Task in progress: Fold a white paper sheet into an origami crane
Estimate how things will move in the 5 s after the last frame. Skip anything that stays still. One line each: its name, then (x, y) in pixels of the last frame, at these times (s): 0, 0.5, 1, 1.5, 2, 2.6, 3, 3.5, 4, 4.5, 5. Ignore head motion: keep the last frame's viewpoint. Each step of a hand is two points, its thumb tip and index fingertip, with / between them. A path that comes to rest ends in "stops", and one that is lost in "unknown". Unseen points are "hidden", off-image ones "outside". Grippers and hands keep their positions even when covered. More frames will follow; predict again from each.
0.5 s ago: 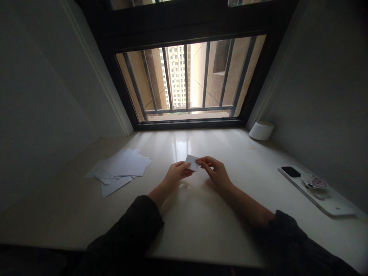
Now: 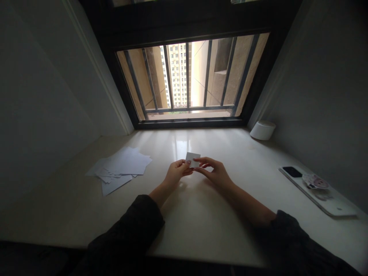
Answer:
left hand: (193, 161)/(193, 164) (193, 160)/(196, 164) (195, 164)/(196, 161) (195, 163)/(195, 159) (196, 162)/(197, 160) (194, 162)/(196, 157) (195, 163)/(196, 156) (196, 163)/(197, 157) (195, 163)/(197, 157) (196, 164)/(196, 156) (197, 164)/(197, 160)
right hand: (196, 170)/(195, 160) (201, 161)/(201, 167) (199, 164)/(198, 164) (199, 162)/(199, 164) (201, 162)/(200, 162) (201, 162)/(201, 158) stops

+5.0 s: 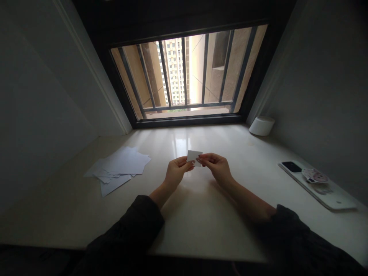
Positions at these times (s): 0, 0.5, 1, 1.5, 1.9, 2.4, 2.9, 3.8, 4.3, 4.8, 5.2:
left hand: (195, 162)/(195, 158) (197, 165)/(196, 162) (195, 162)/(196, 159) (195, 163)/(196, 160) (196, 162)/(198, 162) (194, 162)/(184, 150) (197, 166)/(190, 148) (195, 165)/(194, 158) (192, 160)/(192, 160) stops
right hand: (199, 160)/(201, 158) (197, 163)/(208, 161) (198, 164)/(203, 156) (201, 160)/(205, 158) (202, 158)/(199, 159) (198, 161)/(197, 156) (201, 159)/(197, 153) (200, 161)/(195, 157) (198, 163)/(195, 160) (199, 161)/(198, 158) (200, 161)/(200, 157)

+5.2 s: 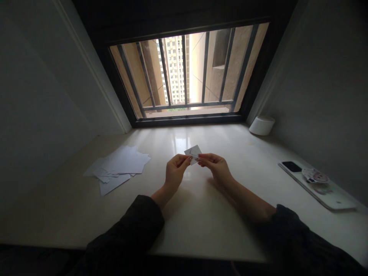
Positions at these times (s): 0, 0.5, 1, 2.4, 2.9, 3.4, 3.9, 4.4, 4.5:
left hand: (192, 159)/(191, 159) (191, 159)/(190, 159) (190, 158)/(189, 159) (192, 160)/(184, 159) (195, 162)/(185, 159) (194, 161)/(192, 157) stops

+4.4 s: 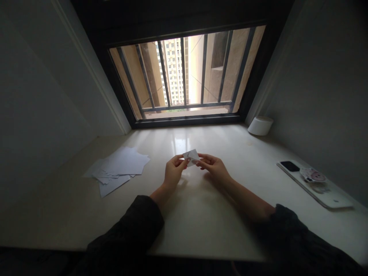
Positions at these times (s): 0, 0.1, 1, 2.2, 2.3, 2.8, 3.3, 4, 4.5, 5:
left hand: (190, 160)/(188, 157) (192, 161)/(190, 158) (192, 161)/(188, 149) (191, 160)/(190, 156) (191, 160)/(190, 156) (190, 158)/(189, 156) (189, 158)/(189, 156) (190, 159)/(189, 158) (190, 159)/(181, 161) (193, 163)/(184, 152)

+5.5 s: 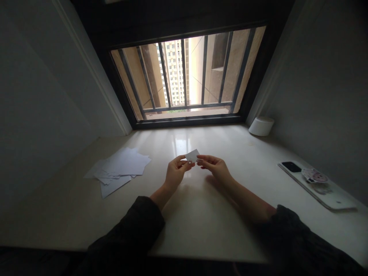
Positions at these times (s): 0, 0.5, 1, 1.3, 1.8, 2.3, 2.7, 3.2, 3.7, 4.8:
small folded white paper: (193, 156) (191, 156) (193, 163) (191, 167) (192, 163) (193, 160) (194, 158) (196, 157) stops
right hand: (199, 161)/(197, 157) (199, 162)/(196, 156) (199, 160)/(204, 157) (195, 167)/(197, 164) (197, 165)/(194, 155) (195, 164)/(193, 155) (196, 163)/(194, 155) (197, 162)/(197, 162) stops

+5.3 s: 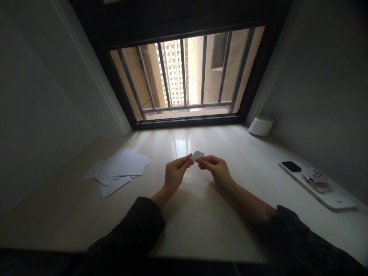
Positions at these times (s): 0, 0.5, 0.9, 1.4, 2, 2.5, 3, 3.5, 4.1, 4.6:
small folded white paper: (197, 156) (197, 156) (198, 155) (197, 157) (198, 157) (197, 157) (196, 157) (197, 158) (197, 164) (199, 161)
left hand: (192, 161)/(191, 154) (194, 163)/(192, 154) (193, 164)/(193, 154) (193, 162)/(193, 156) (193, 162)/(193, 156) (194, 162)/(194, 157) (194, 162)/(193, 156) (193, 163)/(191, 155) (196, 168)/(197, 168) (196, 166)/(198, 165)
right hand: (199, 161)/(200, 160) (200, 162)/(203, 160) (201, 161)/(204, 158) (200, 162)/(203, 159) (200, 161)/(203, 159) (199, 162)/(204, 160) (200, 163)/(205, 161) (197, 162)/(197, 156) (195, 164)/(197, 167) (197, 162)/(198, 164)

